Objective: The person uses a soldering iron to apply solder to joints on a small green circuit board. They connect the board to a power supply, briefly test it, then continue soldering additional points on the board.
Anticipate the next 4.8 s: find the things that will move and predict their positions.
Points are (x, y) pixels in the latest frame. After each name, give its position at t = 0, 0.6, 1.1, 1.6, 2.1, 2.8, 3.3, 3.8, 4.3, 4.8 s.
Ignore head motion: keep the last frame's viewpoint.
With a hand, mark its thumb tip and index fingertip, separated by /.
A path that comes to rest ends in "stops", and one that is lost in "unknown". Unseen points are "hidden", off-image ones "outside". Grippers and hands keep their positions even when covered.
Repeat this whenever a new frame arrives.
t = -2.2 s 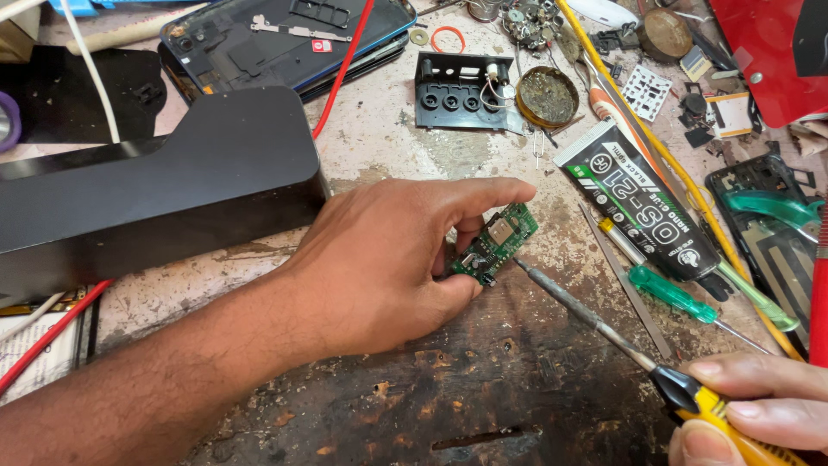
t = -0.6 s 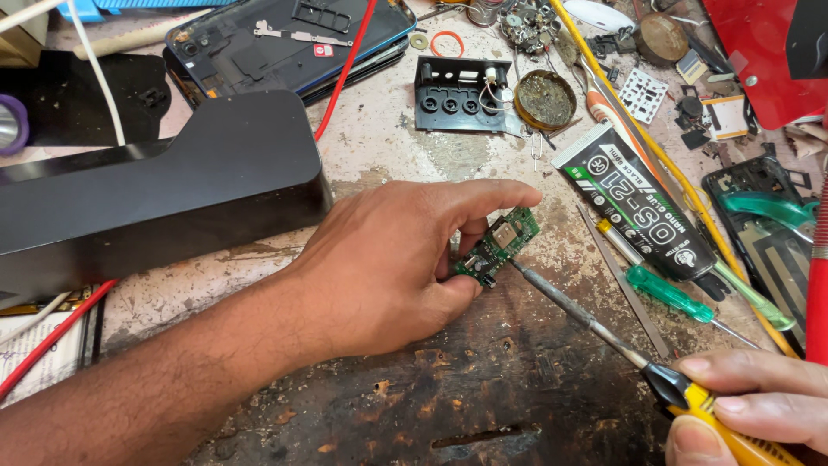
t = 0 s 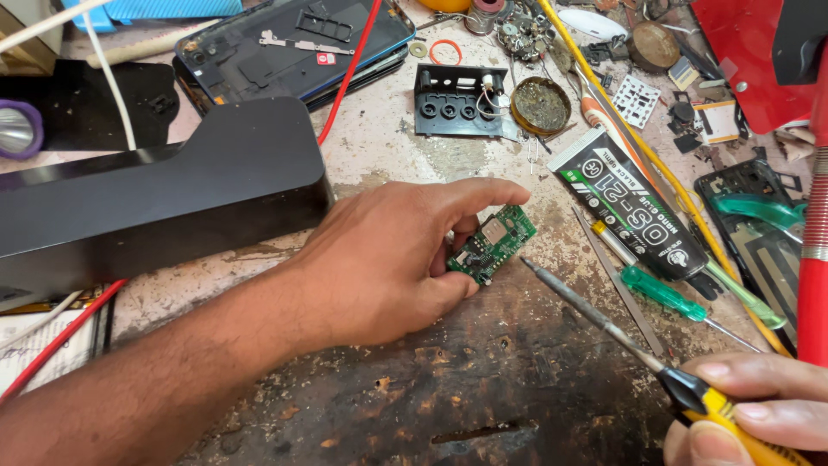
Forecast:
small green circuit board: (494, 245) (494, 256) (493, 259) (504, 263) (504, 260) (505, 256) (487, 243) (487, 240) (501, 246) (493, 242)
yellow-handled soldering iron: (678, 386) (670, 403) (636, 452) (614, 452) (671, 367) (821, 145) (711, 90) (794, 310) (747, 341) (724, 331)
left hand: (459, 291)/(514, 193) (464, 307)/(524, 204) (469, 317)/(520, 208) (478, 314)/(530, 204) (480, 317)/(530, 202) (488, 321)/(523, 190) (480, 307)/(504, 180) (476, 296)/(506, 183) (485, 317)/(513, 187) (482, 311)/(499, 187)
right hand: (701, 410)/(762, 392) (690, 425)/(753, 431) outside outside outside/(823, 462) outside (699, 89)/(727, 68) outside/(824, 325) (823, 379)/(758, 363) (803, 347)/(746, 355)

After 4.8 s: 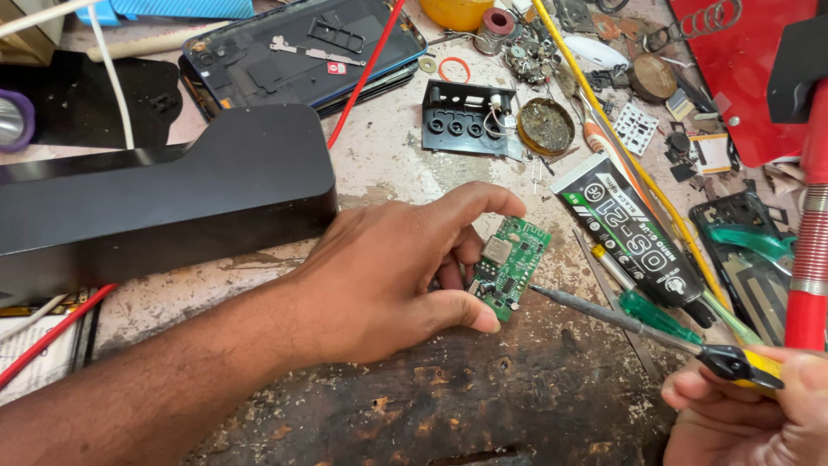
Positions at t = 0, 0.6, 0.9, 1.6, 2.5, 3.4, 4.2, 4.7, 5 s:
small green circuit board: (511, 267) (506, 268) (505, 267) (502, 269) (502, 269) (506, 268) (493, 268) (488, 272) (487, 273)
yellow-handled soldering iron: (723, 361) (709, 360) (708, 361) (704, 361) (703, 364) (703, 368) (701, 366) (690, 362) (690, 364)
left hand: (498, 338)/(517, 211) (493, 338)/(515, 213) (490, 339)/(512, 210) (485, 336)/(507, 218) (487, 336)/(507, 218) (487, 332)/(512, 217) (454, 315)/(513, 220) (460, 321)/(506, 223) (460, 323)/(505, 224)
right hand: (801, 381)/(745, 386) (786, 384)/(733, 388) (785, 384)/(727, 391) (784, 384)/(723, 391) (781, 396)/(732, 386) (782, 406)/(733, 392) (775, 402)/(731, 387) (767, 392)/(723, 385) (772, 387)/(720, 385)

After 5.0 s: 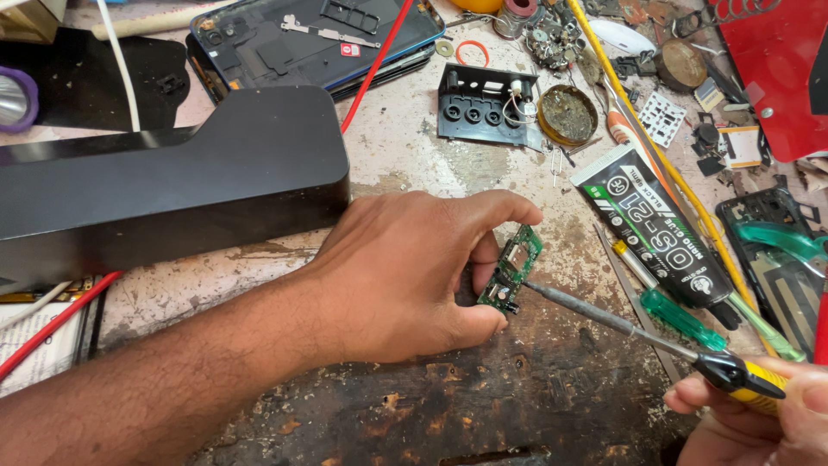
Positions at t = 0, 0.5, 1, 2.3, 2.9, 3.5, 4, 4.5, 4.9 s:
small green circuit board: (511, 269) (518, 271) (514, 269) (506, 269) (502, 268) (501, 279) (528, 330) (497, 286) (489, 270)
yellow-handled soldering iron: (719, 369) (724, 374) (723, 373) (701, 358) (697, 356) (783, 365) outside outside (784, 93)
left hand: (482, 322)/(531, 217) (496, 331)/(533, 220) (502, 334)/(526, 225) (493, 323)/(506, 219) (493, 325)/(503, 219) (483, 332)/(513, 202) outside/(526, 292) (493, 359)/(456, 260) (496, 364)/(483, 180)
right hand: (812, 397)/(752, 392) (809, 391)/(751, 387) (802, 387)/(753, 379) (786, 376)/(748, 374) (781, 377)/(743, 375) outside/(804, 384) outside outside (806, 66)/outside

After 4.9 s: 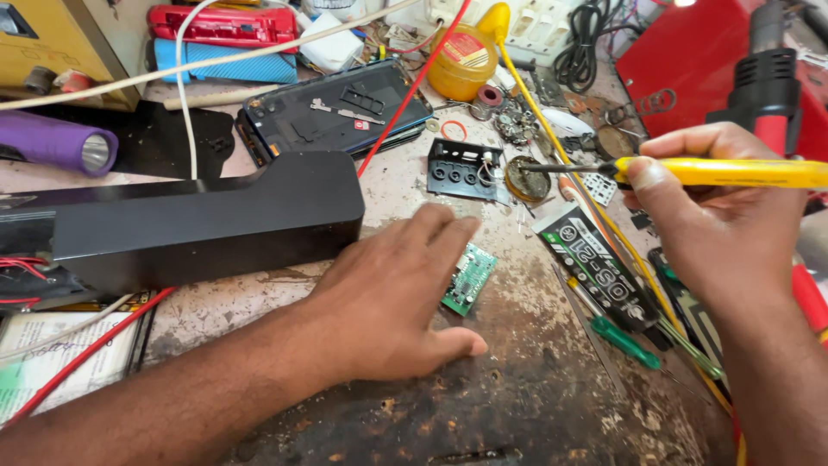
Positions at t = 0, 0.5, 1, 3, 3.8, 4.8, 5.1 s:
small green circuit board: (468, 278) (470, 287) (457, 293) (466, 267) stops
yellow-handled soldering iron: (634, 171) (632, 148) (692, 195) (610, 286) (610, 289) (625, 297) (626, 297)
left hand: (474, 344)/(463, 218) (471, 334)/(489, 243) (460, 343)/(470, 260) (476, 313)/(476, 223) stops
right hand: (640, 157)/(652, 149) (647, 123)/(645, 129) (740, 216)/(726, 214) (666, 277)/(651, 273) (670, 286)/(661, 266) (638, 274)/(641, 269) (633, 274)/(639, 273)

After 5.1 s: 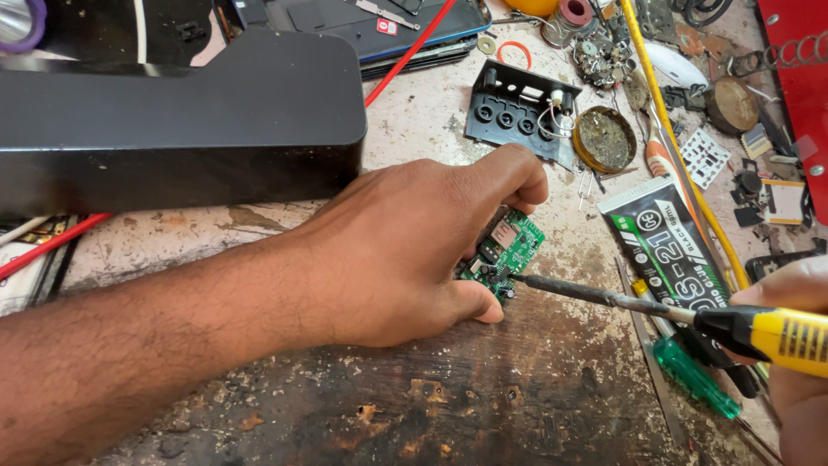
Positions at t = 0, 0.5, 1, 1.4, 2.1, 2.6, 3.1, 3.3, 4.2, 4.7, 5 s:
yellow-handled soldering iron: (722, 324) (719, 321) (738, 322) (725, 321) (724, 320) (721, 322) (743, 327) (740, 334) (738, 347) (737, 348) (723, 345)
right hand: (743, 295)/(750, 295) (726, 287)/(736, 297) (756, 295)/(741, 298) (750, 296)/(738, 298) (749, 298)/(740, 299) (746, 301)/(742, 302) (749, 309)/(747, 311) (746, 311)/(747, 313) (743, 321)/(749, 322) (742, 323)/(750, 324) (736, 323)/(749, 325)

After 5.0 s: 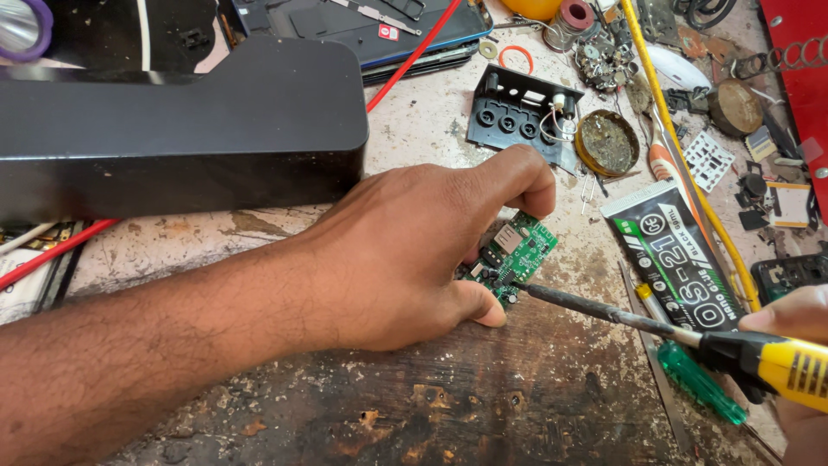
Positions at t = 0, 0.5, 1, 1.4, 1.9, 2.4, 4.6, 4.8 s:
yellow-handled soldering iron: (728, 351) (726, 357) (779, 336) (800, 292) (778, 270) (741, 335) outside outside
left hand: (505, 328)/(543, 208) (496, 323)/(537, 209) (500, 329)/(539, 203) (505, 340)/(536, 200) (504, 340)/(536, 210) (499, 335)/(535, 222) (514, 333)/(570, 203) (507, 335)/(558, 207)
right hand: (742, 328)/(754, 330) (736, 326)/(751, 330) (763, 311)/(772, 319) outside/(825, 318) outside (822, 326)/(787, 311) outside outside

